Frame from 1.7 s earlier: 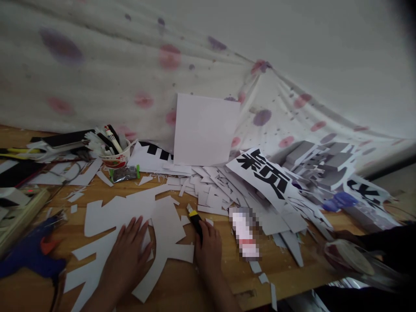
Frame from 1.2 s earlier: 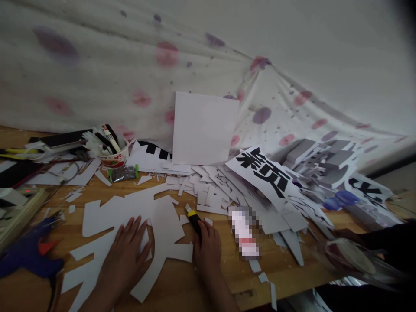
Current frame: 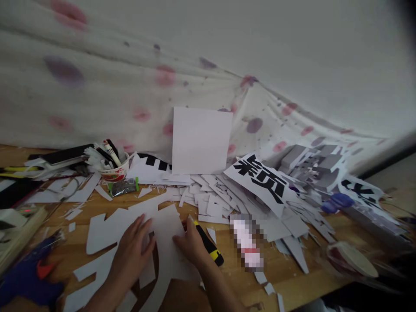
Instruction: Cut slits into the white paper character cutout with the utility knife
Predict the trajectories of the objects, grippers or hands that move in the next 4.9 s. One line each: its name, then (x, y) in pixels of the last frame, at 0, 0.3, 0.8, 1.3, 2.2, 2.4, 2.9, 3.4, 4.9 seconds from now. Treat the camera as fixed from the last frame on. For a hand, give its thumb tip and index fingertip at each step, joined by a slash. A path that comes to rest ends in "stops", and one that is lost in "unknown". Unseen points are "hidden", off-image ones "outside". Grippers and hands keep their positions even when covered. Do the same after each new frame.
white paper character cutout: (140, 243) (141, 246) (133, 253) (131, 251) (130, 262) (129, 253) (129, 255) (132, 261) (129, 258)
yellow and black utility knife: (208, 243) (208, 243) (208, 243) (208, 243) (208, 243) (202, 238) (206, 228) (170, 238) (167, 229)
left hand: (152, 237)/(151, 221) (160, 218)/(162, 203) (161, 231)/(162, 204) (159, 231)/(162, 208) (156, 236)/(157, 206) (158, 229)/(156, 202) (154, 224)/(155, 205) (148, 220)/(153, 208) (153, 227)/(151, 215)
right hand: (177, 239)/(179, 228) (174, 241)/(178, 224) (173, 249)/(175, 223) (173, 251)/(172, 220) (170, 251)/(169, 230) (187, 231)/(188, 220) (203, 230)/(201, 223) (173, 243)/(170, 226) (172, 233)/(167, 227)

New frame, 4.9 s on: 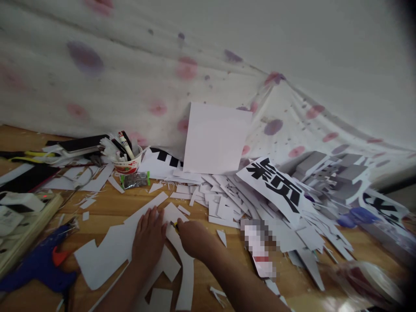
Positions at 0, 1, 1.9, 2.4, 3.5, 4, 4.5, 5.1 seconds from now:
white paper character cutout: (140, 251) (140, 255) (142, 257) hidden (143, 265) (142, 259) (144, 250) (143, 248)
yellow and black utility knife: (179, 227) (183, 231) (195, 248) (196, 254) (194, 260) (195, 264) (225, 242) (223, 235)
right hand: (185, 232)/(179, 224) (193, 237)/(183, 225) (207, 254)/(193, 236) (205, 261)/(195, 241) (202, 267)/(195, 248) (205, 271)/(196, 249) (221, 242)/(220, 227) (219, 236)/(225, 222)

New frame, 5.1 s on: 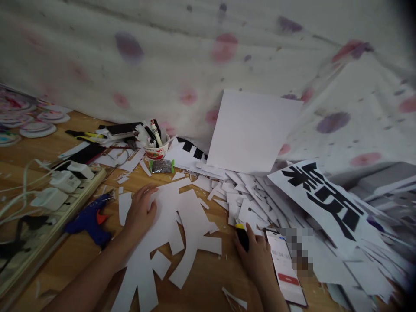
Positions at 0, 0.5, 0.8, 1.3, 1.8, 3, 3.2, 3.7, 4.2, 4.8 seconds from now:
white paper character cutout: (162, 227) (160, 231) (162, 230) (162, 233) (162, 230) (160, 229) (172, 210) (181, 202) (173, 218) (172, 224)
yellow and black utility knife: (242, 237) (248, 249) (248, 249) (248, 249) (248, 249) (248, 249) (248, 249) (248, 249) (248, 249) (245, 241)
left hand: (153, 200)/(158, 189) (168, 225)/(177, 214) (166, 222)/(175, 210) (174, 228)/(183, 218) (186, 239)/(193, 221) (188, 241)/(197, 222) (188, 241)/(196, 224) (190, 234)/(189, 218) (194, 252)/(195, 233) (202, 259)/(204, 234)
right hand: (238, 236)/(246, 224) (202, 222)/(206, 220) (201, 233)/(207, 217) (201, 243)/(206, 225) (204, 244)/(205, 222) (202, 243)/(206, 220) (205, 229)/(212, 213) (202, 229)/(207, 222) unknown

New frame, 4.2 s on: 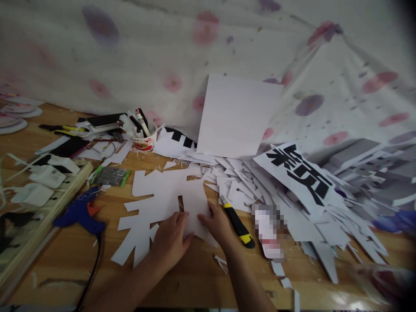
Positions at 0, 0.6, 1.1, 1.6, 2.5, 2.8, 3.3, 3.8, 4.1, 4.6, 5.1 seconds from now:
white paper character cutout: (166, 204) (165, 209) (166, 206) (165, 207) (165, 206) (165, 206) (165, 207) (168, 203) (170, 199) (176, 197) (178, 194)
yellow and black utility knife: (237, 224) (234, 217) (219, 227) (214, 224) (206, 226) (205, 224) (206, 227) (230, 230) (218, 212) (225, 214) (217, 238)
left hand: (187, 231)/(188, 215) (196, 236)/(196, 214) (200, 222)/(197, 206) (198, 223)/(193, 204) (198, 223)/(193, 204) (197, 224)/(193, 203) (198, 225)/(192, 205) (186, 236)/(200, 218) (177, 244)/(201, 229) (184, 238)/(193, 219) (191, 237)/(197, 207)

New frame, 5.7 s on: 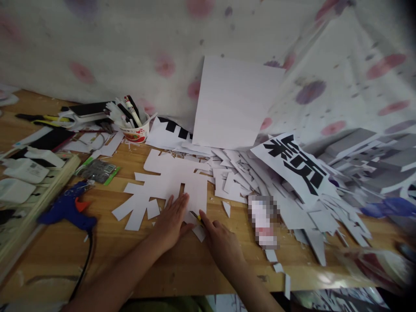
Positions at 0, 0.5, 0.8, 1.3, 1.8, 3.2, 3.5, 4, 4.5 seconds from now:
white paper character cutout: (170, 186) (169, 186) (170, 186) (168, 186) (167, 185) (191, 185) (185, 181) (181, 180) (181, 179)
yellow and black utility knife: (203, 223) (200, 222) (201, 223) (223, 224) (215, 204) (190, 215) (183, 202) (176, 201) (176, 201)
right hand: (211, 232)/(200, 212) (212, 234)/(198, 210) (214, 239)/(199, 211) (217, 228)/(215, 209) (205, 196)/(211, 194) (187, 217)/(189, 218) (181, 204)/(185, 205) (175, 203)/(180, 203) (176, 203)/(181, 202)

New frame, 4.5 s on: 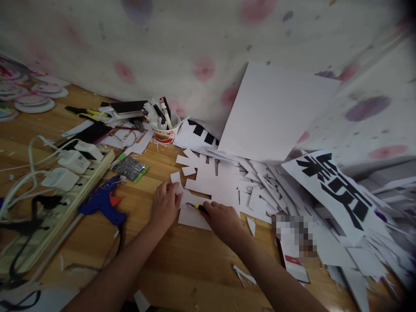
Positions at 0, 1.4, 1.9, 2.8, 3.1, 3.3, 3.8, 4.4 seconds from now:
white paper character cutout: (208, 186) (207, 187) (207, 187) (208, 189) (210, 192) (210, 192) (206, 196) (205, 197)
yellow and black utility knife: (203, 210) (202, 209) (199, 207) (223, 206) (267, 227) (265, 239) (275, 259) (275, 259)
left hand: (181, 193)/(179, 184) (180, 193)/(179, 184) (179, 193)/(178, 184) (179, 191)/(178, 184) (182, 193)/(182, 184) (192, 202)/(194, 195) (197, 215)/(197, 202) (208, 217)/(198, 208)
right hand: (202, 211)/(206, 211) (201, 210)/(204, 210) (200, 210)/(201, 207) (221, 208)/(223, 208) (264, 229)/(263, 225) (265, 242)/(265, 232) (232, 240)/(227, 234) (229, 222)/(241, 213)

